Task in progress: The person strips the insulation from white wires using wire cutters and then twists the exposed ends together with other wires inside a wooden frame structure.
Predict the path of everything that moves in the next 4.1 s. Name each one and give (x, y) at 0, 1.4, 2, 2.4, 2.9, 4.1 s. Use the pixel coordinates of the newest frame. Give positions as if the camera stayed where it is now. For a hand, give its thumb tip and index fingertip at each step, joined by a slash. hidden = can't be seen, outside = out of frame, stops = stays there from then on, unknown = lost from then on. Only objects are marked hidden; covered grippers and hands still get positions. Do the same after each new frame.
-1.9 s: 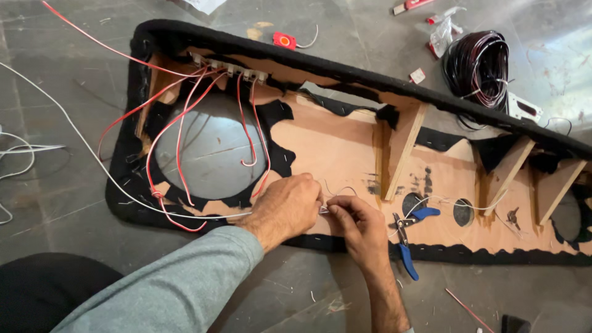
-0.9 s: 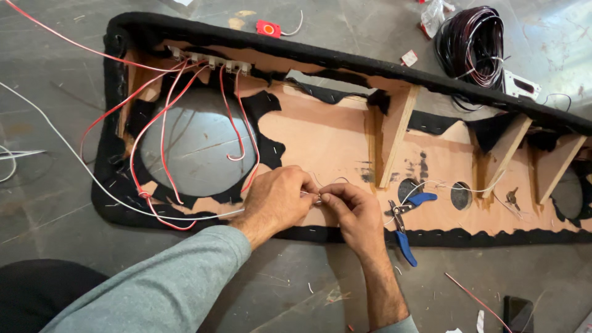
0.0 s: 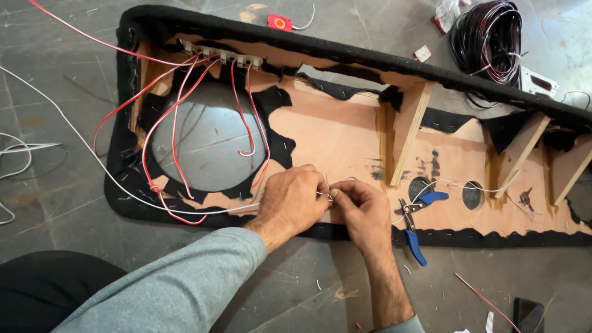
short white wire: (354, 179) (358, 178) (361, 172) stops
right hand: (334, 193)/(333, 190) (329, 202)/(333, 194) (343, 197)/(347, 189) (332, 197)/(340, 197) (316, 220)/(323, 213) (326, 202)/(331, 194)

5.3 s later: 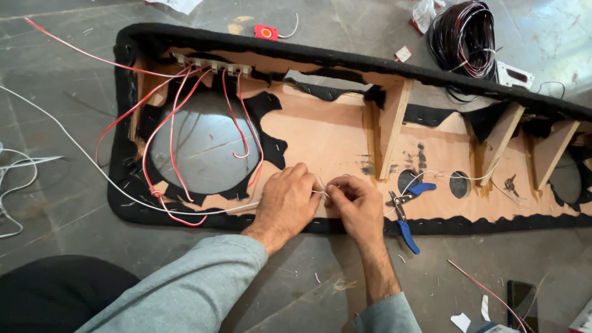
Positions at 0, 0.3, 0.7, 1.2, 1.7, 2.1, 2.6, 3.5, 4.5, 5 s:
right hand: (332, 188)/(331, 186) (333, 202)/(336, 192) (324, 200)/(327, 189) (330, 204)/(330, 195) (330, 194)/(334, 186) (323, 198)/(333, 189) (324, 190)/(332, 194) (324, 203)/(327, 190) (329, 200)/(329, 186) (325, 195)/(328, 187)

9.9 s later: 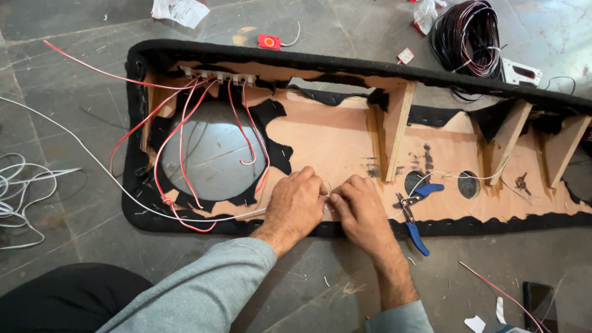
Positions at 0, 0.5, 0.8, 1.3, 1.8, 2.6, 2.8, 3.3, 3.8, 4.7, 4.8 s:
right hand: (334, 199)/(337, 199) (337, 199)/(337, 188) (336, 200)/(338, 190) (330, 203)/(335, 195) (331, 191)/(338, 198) (332, 203)/(334, 194) (330, 203)/(334, 194) (330, 200)/(338, 199) (338, 198)/(337, 195) (385, 212)/(381, 198) (393, 241)/(391, 225)

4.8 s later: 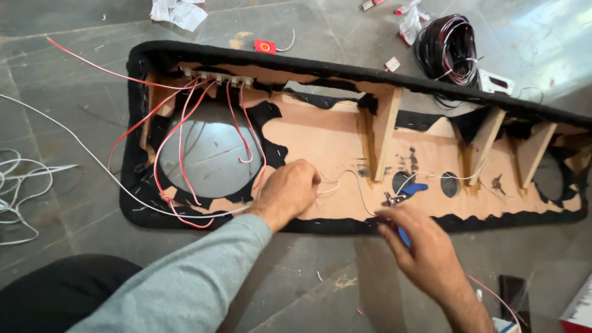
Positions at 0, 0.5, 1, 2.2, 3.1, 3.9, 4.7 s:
long white wire: (128, 191) (139, 183) (142, 187) (144, 183) stops
short white wire: (352, 171) (361, 169) (356, 169) (353, 197) (355, 191) (367, 186) (370, 184)
left hand: (315, 186)/(317, 181) (317, 180)/(334, 161) (320, 197)/(322, 187) (313, 195)/(326, 198) (310, 204)/(316, 199) (322, 184)/(329, 183) (320, 198)/(321, 193)
right hand: (383, 227)/(381, 212) (335, 205)/(339, 193) (327, 204)/(331, 196) (357, 199)/(359, 195) (357, 197)/(360, 192) (341, 207)/(344, 199) (333, 204)/(335, 196)

